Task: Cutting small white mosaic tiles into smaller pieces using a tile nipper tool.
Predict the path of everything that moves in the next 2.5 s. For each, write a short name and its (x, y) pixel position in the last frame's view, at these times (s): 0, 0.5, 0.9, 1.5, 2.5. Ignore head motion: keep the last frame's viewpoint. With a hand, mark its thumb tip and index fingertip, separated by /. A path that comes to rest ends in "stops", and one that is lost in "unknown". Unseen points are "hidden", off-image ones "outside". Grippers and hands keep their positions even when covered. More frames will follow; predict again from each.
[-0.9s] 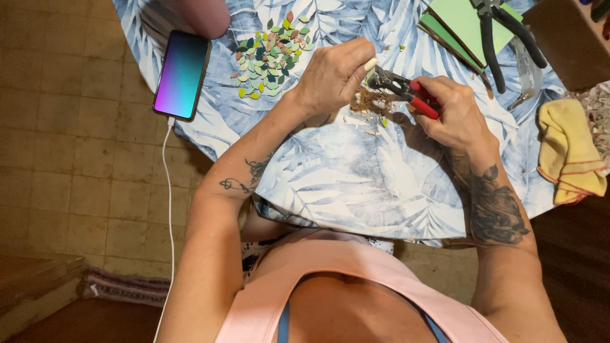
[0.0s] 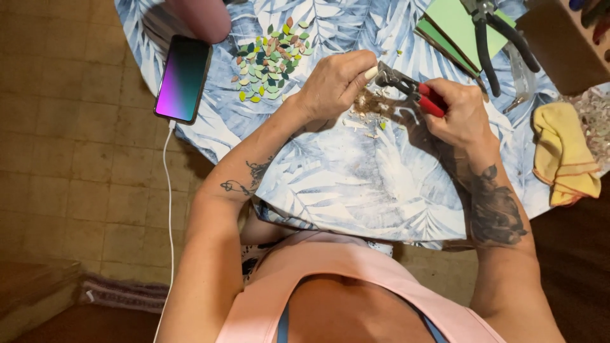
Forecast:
right hand: (428, 105)/(424, 93) (418, 111)/(416, 83) (428, 110)/(422, 99) (414, 109)/(414, 85) (420, 112)/(416, 82)

